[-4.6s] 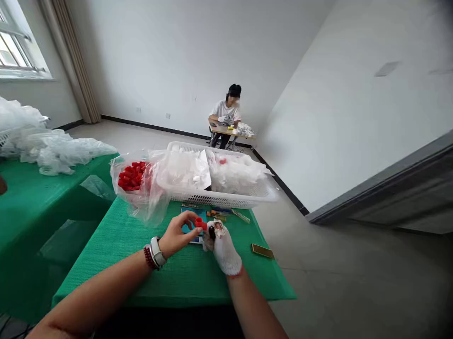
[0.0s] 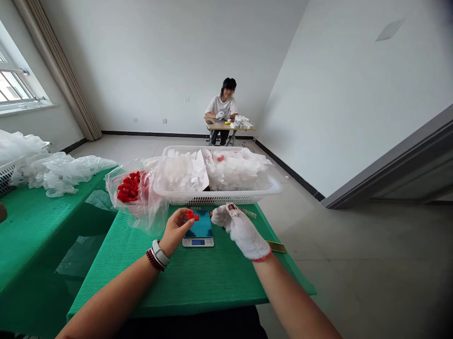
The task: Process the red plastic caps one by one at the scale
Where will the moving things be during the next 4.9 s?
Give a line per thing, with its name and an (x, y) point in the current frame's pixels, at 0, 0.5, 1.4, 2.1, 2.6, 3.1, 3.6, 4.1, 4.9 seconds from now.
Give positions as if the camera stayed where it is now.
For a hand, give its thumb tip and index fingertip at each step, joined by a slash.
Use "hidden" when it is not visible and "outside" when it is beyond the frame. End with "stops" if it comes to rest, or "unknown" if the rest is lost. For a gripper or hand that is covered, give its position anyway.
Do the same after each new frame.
red plastic cap: (193, 216) (196, 215) (198, 221) (198, 223) (201, 223) (199, 223) (199, 224) (199, 226) (200, 223)
left hand: (196, 217)/(193, 212) (198, 219)/(195, 216) (202, 224)/(197, 230) (202, 224)/(195, 236) (203, 227)/(201, 229) (202, 228)/(200, 231) (200, 224)/(198, 232) (199, 225)/(196, 235) (201, 226)/(201, 224)
right hand: (231, 203)/(218, 211) (212, 208)/(202, 217) (208, 229)/(203, 231) (203, 230)/(209, 234) (207, 224)/(206, 230) (205, 225)/(206, 232) (202, 233)/(209, 238) (202, 234)/(210, 238) (208, 225)/(202, 229)

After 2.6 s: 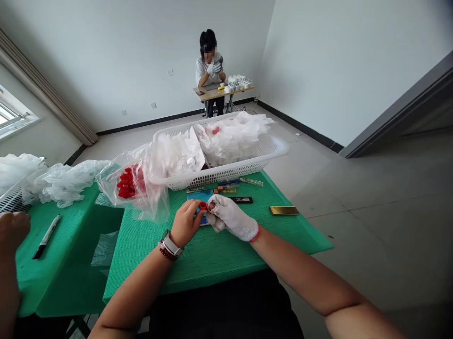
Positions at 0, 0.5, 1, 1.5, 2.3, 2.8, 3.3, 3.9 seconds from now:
red plastic cap: (203, 205) (201, 205) (201, 207) (202, 209) (202, 205) (208, 211) (204, 197) (204, 187)
left hand: (205, 209)/(205, 211) (206, 209)/(205, 213) (202, 207)/(202, 214) (201, 208)/(201, 217) (204, 208)/(204, 205) (207, 212)/(213, 207) (206, 208)/(209, 219) (212, 213)/(209, 215)
right hand: (209, 205)/(210, 210) (207, 207)/(211, 212) (205, 215)/(213, 218) (205, 216)/(215, 218) (210, 205)/(205, 210) (213, 203)/(215, 213) (211, 208)/(206, 200) (203, 209)/(205, 196)

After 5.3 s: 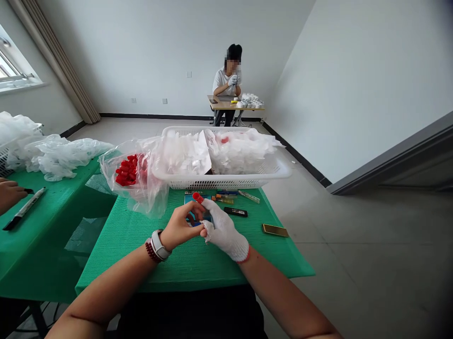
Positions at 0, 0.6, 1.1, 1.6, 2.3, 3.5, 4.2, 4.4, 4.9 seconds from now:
red plastic cap: (197, 198) (200, 197) (201, 196) (202, 196) (218, 184) (199, 210) (199, 209) (200, 195) (197, 198)
left hand: (208, 226)/(205, 214) (210, 227)/(208, 213) (211, 225)/(206, 221) (210, 226)/(211, 220) (207, 225)/(208, 216) (205, 215)/(201, 214) (203, 208)/(200, 219) (202, 205)/(201, 210) (203, 211)/(202, 216)
right hand: (200, 226)/(198, 197) (202, 224)/(200, 196) (202, 222)/(202, 198) (202, 223)/(202, 198) (210, 211)/(217, 185) (209, 213)/(201, 214) (211, 214)/(204, 215) (202, 216)/(202, 204) (201, 212)/(200, 204)

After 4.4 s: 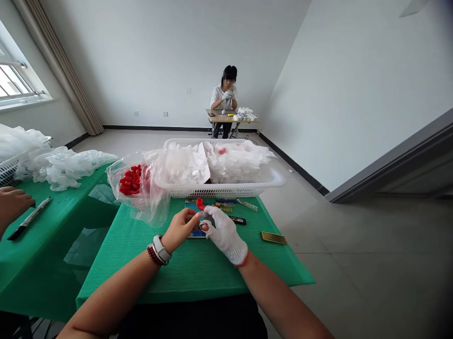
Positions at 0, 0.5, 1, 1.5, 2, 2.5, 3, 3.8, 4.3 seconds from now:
red plastic cap: (200, 204) (197, 207) (198, 199) (201, 204) (201, 209) (202, 215) (198, 215) stops
left hand: (202, 214)/(202, 219) (204, 219)/(202, 225) (198, 213)/(197, 217) (219, 228)/(217, 228) (204, 212)/(202, 216) (205, 217)/(204, 216) (203, 215)/(201, 221) (198, 220)/(201, 216) (197, 221)/(200, 217)
right hand: (202, 225)/(202, 213) (201, 220)/(201, 213) (199, 216)/(199, 208) (206, 213)/(205, 212) (205, 210)/(210, 221) (205, 207)/(208, 219) (203, 208)/(206, 221) (200, 204)/(202, 216) unknown

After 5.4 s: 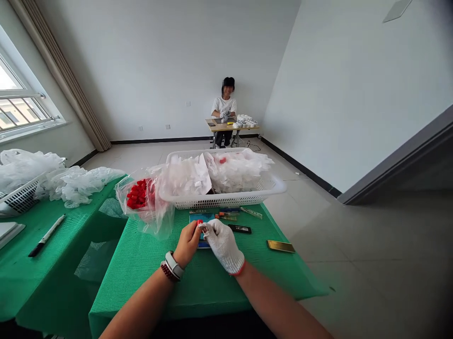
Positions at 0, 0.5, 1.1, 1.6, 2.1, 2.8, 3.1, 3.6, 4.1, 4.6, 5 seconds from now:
left hand: (202, 224)/(201, 234) (203, 225)/(204, 223) (202, 222)/(200, 233) (205, 226)/(204, 231) (205, 227)/(207, 224) (200, 222)/(202, 230) (204, 226)/(202, 232) (198, 220)/(200, 232) (201, 223)/(200, 231) (203, 226)/(205, 223) (203, 224)/(202, 229)

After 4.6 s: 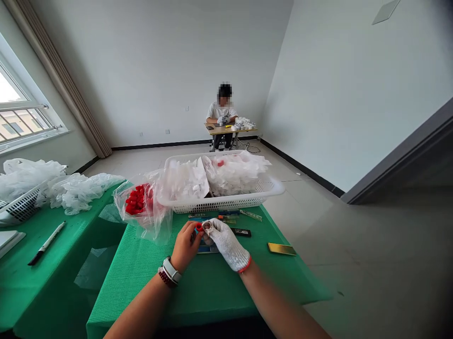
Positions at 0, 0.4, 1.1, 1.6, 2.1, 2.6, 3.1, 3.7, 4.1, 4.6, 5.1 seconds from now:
left hand: (202, 231)/(204, 228) (202, 229)/(201, 233) (204, 231)/(205, 228) (203, 230)/(202, 236) (201, 229)/(197, 240) (203, 230)/(204, 232) (200, 230)/(202, 233) (201, 230)/(202, 236) (201, 229)/(204, 223) (193, 223)/(195, 237) (202, 228)/(202, 231)
right hand: (205, 223)/(207, 231) (204, 226)/(206, 234) (212, 224)/(207, 231) (204, 227)/(208, 236) (202, 231)/(207, 239) (205, 228)/(209, 236) (202, 233)/(206, 238) (203, 232)/(207, 237) (204, 230)/(207, 235) (211, 225)/(209, 227) (212, 224)/(209, 229)

